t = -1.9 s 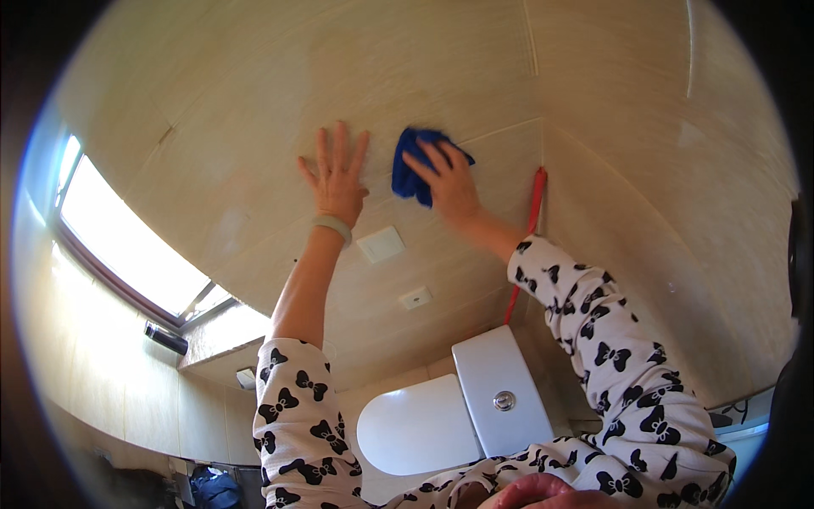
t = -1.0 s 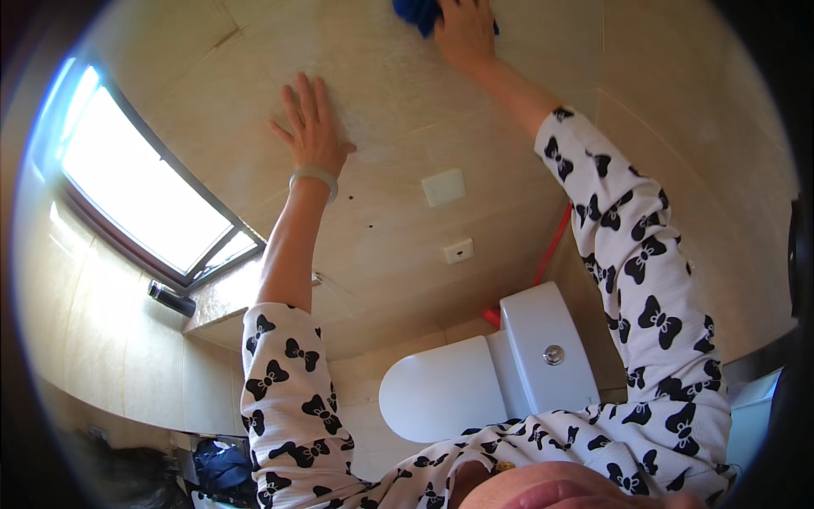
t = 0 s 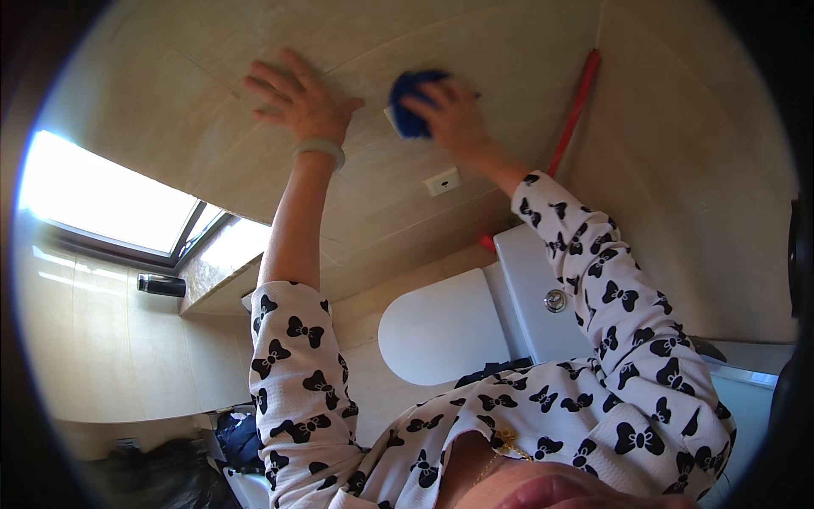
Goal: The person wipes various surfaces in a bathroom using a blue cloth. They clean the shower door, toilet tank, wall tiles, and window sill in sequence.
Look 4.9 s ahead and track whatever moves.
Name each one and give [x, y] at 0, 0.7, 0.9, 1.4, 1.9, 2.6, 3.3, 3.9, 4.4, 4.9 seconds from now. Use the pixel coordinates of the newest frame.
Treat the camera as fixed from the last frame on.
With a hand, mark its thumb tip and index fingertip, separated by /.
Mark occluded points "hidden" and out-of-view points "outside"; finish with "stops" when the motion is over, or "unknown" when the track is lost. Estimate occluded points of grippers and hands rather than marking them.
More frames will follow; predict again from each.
blue cloth: [420, 102] [434, 80] [412, 37] [394, 14] [353, 69] [380, 58] [411, 46] [423, 23] outside [329, 3]
left hand: [361, 98]/[282, 50] [361, 83]/[281, 37] [371, 67]/[314, 15] [346, 118]/[308, 61] [338, 115]/[307, 59] [383, 132]/[391, 80] [392, 88]/[379, 30] [395, 73]/outside [259, 36]/[220, 17] [323, 85]/[280, 31]
right hand: [438, 112]/[414, 93] [439, 70]/[432, 68] [411, 50]/[437, 18] [410, 25]/outside [369, 85]/[340, 64] [416, 5]/outside [417, 65]/[419, 26] [416, 50]/[395, 10] [252, 22]/outside [345, 4]/outside

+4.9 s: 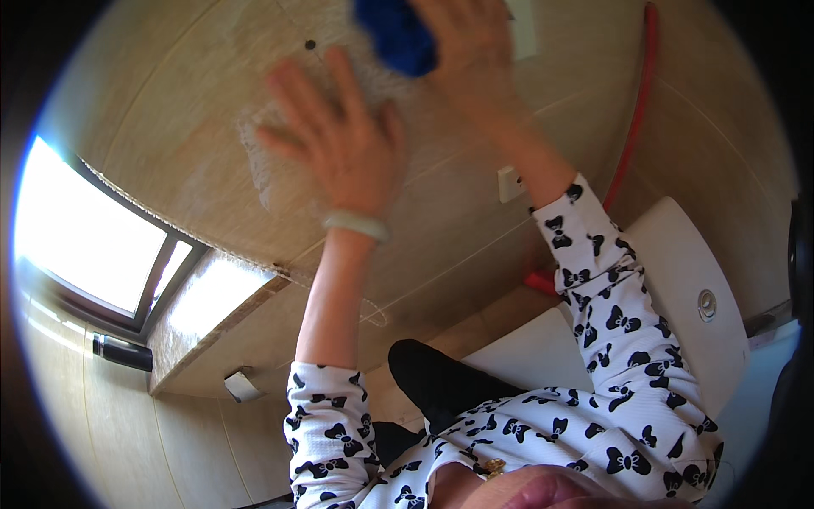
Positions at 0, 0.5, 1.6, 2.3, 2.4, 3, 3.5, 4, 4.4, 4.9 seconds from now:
blue cloth: [401, 32] [494, 74] [475, 181] [476, 196] [454, 182] [419, 198] [356, 208] [212, 216] [360, 237] [403, 225]
left hand: [395, 108]/[352, 54] [438, 111]/[440, 64] [450, 201]/[461, 156] [463, 200]/[465, 165] [440, 188]/[433, 155] [395, 235]/[377, 191] [369, 239]/[332, 212] [347, 265]/[305, 251] [352, 284]/[311, 264] [388, 273]/[362, 252]
right hand: [418, 33]/outside [498, 87]/[518, 50] [464, 194]/[472, 165] [460, 217]/[479, 194] [430, 209]/[443, 177] [422, 208]/[411, 170] [361, 217]/[327, 193] [233, 224]/[191, 212] [368, 242]/[333, 227] [402, 234]/[381, 210]

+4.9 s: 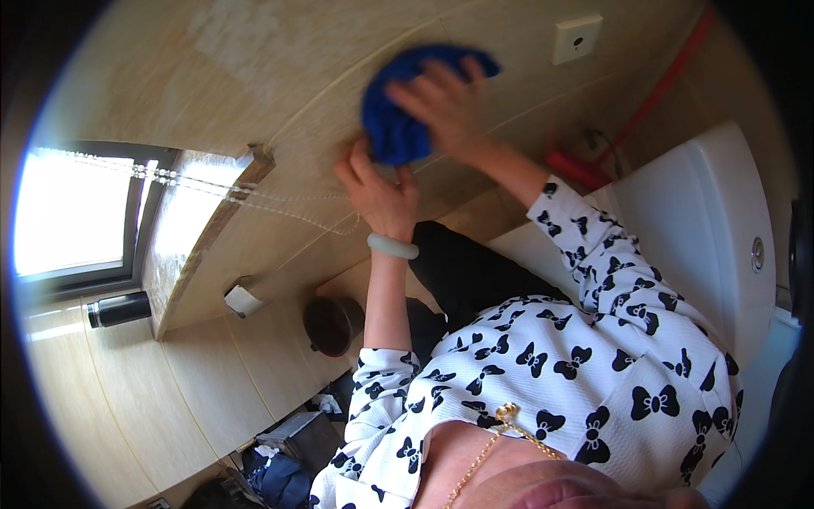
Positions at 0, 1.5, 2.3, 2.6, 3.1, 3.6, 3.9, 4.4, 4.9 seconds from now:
blue cloth: [413, 99] [457, 132] [397, 165] [349, 150] [289, 153] [408, 112] [375, 102] [387, 176] [345, 141]
left hand: [394, 160]/[360, 137] [449, 150]/[439, 150] [380, 177]/[374, 168] [329, 173]/[332, 170] [294, 181]/[290, 174] [395, 129]/[396, 122] [399, 127]/[392, 112] [370, 185]/[383, 173] [343, 157]/[343, 145]
right hand: [411, 110]/[383, 81] [457, 130]/[448, 126] [401, 165]/[408, 159] [367, 154]/[373, 140] [319, 168]/[325, 144] [427, 116]/[446, 86] [399, 107]/[396, 70] [396, 198]/[378, 188] [363, 164]/[333, 155]

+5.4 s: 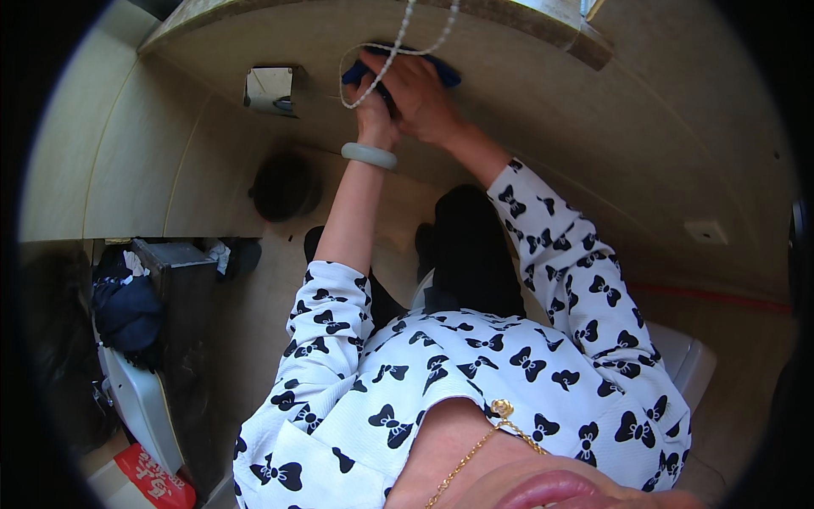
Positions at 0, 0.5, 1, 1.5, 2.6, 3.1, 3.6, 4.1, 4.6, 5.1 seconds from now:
blue cloth: [394, 70] [390, 86] [347, 37] [384, 112] [475, 51] [488, 61] [319, 58] [297, 66] [292, 138] [293, 107]
white beaded blind cord: [404, 46] [467, 100] [648, 116] stops
left hand: [368, 74]/[371, 67] [398, 79]/[394, 84] [385, 39]/[332, 42] [392, 108]/[373, 102] [478, 65]/[456, 33] [489, 84]/[471, 51] [330, 69]/[311, 60] [300, 80]/[283, 72] [294, 131]/[284, 127] [290, 103]/[275, 98]
right hand: [385, 96]/[373, 59] [488, 89]/[465, 108] [492, 158]/[467, 152] [434, 141]/[418, 140] [485, 93]/[483, 77] [500, 91]/[493, 80] [354, 75]/[351, 76] [318, 85]/[326, 62] [306, 144]/[295, 128] [324, 126]/[310, 99]

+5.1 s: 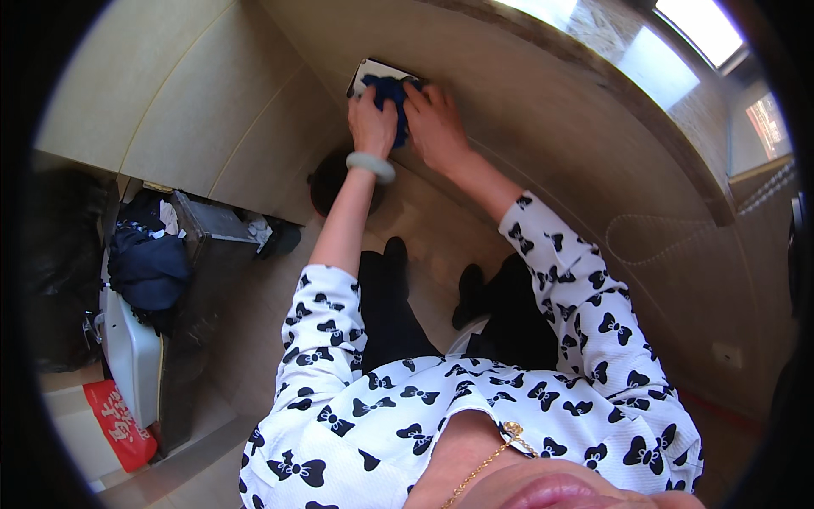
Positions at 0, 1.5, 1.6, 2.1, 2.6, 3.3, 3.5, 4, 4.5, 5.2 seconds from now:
blue cloth: [387, 102] [687, 92] [695, 103] [664, 101] [647, 105] [636, 122] [547, 86] [631, 140] [600, 94] [624, 85]
left hand: [385, 97]/[370, 87] [540, 33]/[540, 20] [568, 65]/[564, 47] [554, 126]/[560, 104] [524, 91]/[517, 57] [528, 85]/[529, 65] [514, 93]/[517, 74] unknown
right hand: [411, 131]/[407, 101] [668, 121]/[676, 87] [682, 129]/[681, 98] [636, 102]/[656, 102] [634, 102]/[647, 96] [616, 132]/[631, 120] [529, 105]/[541, 82] [616, 162]/[621, 136] [589, 120]/[602, 100] [621, 100]/[628, 78]

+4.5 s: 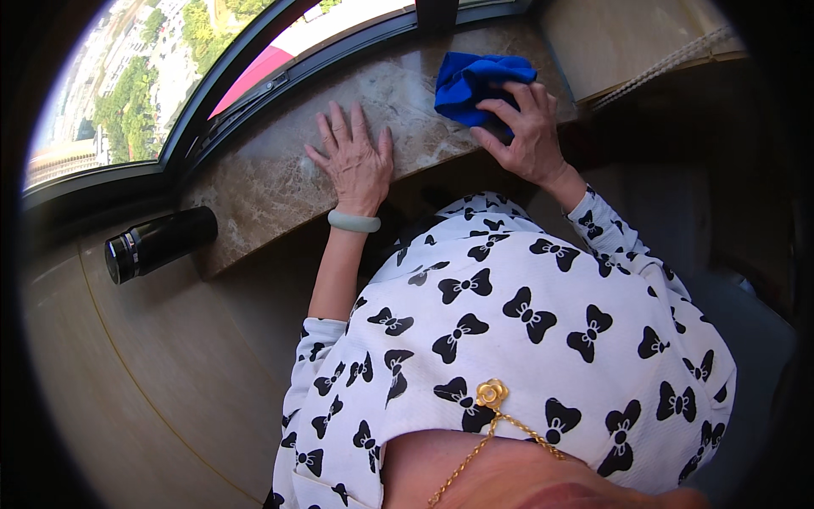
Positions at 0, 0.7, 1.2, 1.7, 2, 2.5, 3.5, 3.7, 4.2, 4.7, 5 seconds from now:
blue cloth: [478, 89] [498, 17] [492, 27] [471, 48] [486, 4] [478, 8] [417, 73] [425, 69] [415, 91] [386, 70] [403, 91]
left hand: [387, 128]/[363, 98] [433, 86]/[421, 52] [432, 106]/[422, 69] [428, 114]/[413, 78] [426, 117]/[412, 81] [424, 118]/[408, 82] [401, 119]/[381, 87] [400, 117]/[379, 85] [406, 120]/[381, 86] [386, 112]/[371, 82] [394, 109]/[396, 88]
right hand: [477, 124]/[482, 95] [500, 35]/[500, 8] [486, 50]/[486, 31] [481, 73]/[474, 51] [491, 16]/outside [485, 22]/[477, 0] [421, 98]/[419, 72] [434, 90]/[428, 64] [427, 110]/[419, 85] [394, 98]/[387, 69] [427, 107]/[404, 88]

